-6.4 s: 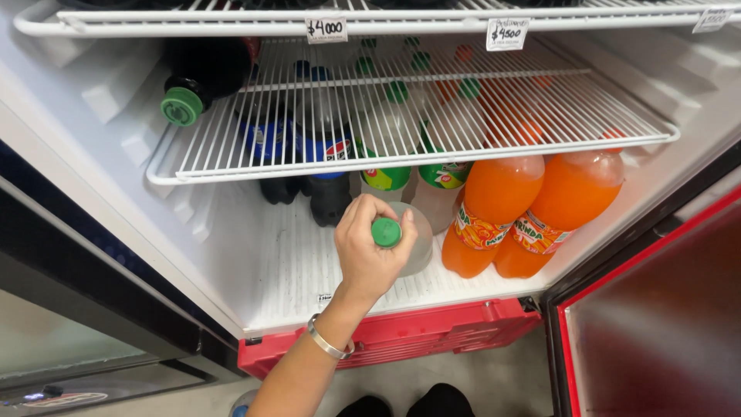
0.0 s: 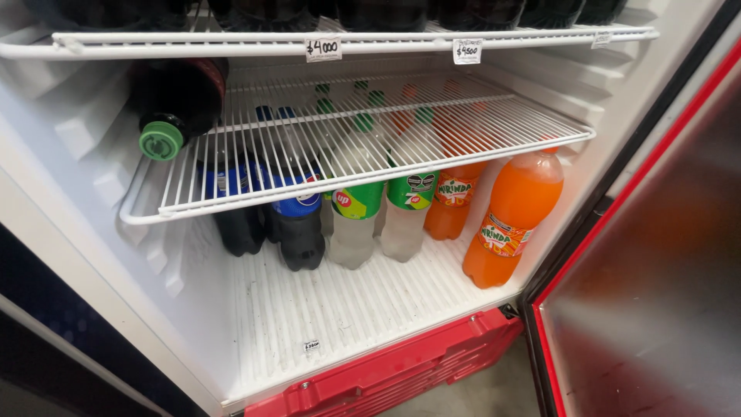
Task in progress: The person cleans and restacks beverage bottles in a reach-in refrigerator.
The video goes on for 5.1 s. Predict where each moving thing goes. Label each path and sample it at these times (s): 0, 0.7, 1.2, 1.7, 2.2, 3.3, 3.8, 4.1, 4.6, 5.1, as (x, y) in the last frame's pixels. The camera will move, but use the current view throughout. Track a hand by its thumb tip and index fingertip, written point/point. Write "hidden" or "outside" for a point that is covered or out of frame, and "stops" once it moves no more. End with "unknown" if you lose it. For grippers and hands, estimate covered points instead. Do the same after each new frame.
orange Mirinda bottle: (513, 220) (511, 220) (517, 236) (529, 274) (521, 271) (488, 383) (454, 392) (456, 394) (455, 405) (450, 408)

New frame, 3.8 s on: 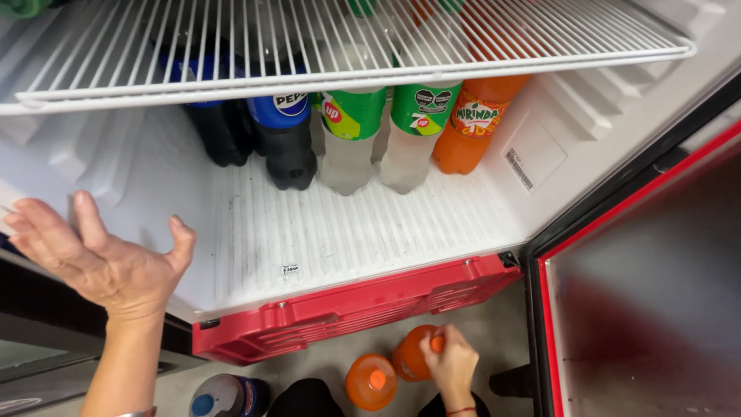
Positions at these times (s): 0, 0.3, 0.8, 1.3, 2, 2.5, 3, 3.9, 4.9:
orange Mirinda bottle: (418, 351) (422, 348) (422, 354) (419, 352) (418, 344) (403, 359) stops
orange Mirinda bottle: (478, 107) (478, 107) (478, 107) (478, 107) (478, 107) (478, 107) (478, 107) (491, 115) hidden
left hand: (167, 233)/(78, 197) (179, 229)/(86, 197) (179, 227)/(87, 199) (180, 230)/(93, 200) (129, 211)/(40, 211) (124, 199)/(26, 203) (118, 211)/(9, 215) (127, 210)/(14, 213) (108, 200)/outside
right hand: (429, 331)/(441, 334) (424, 335)/(437, 336) (423, 348)/(438, 343) (423, 355)/(437, 330) (433, 343)/(444, 325) unknown

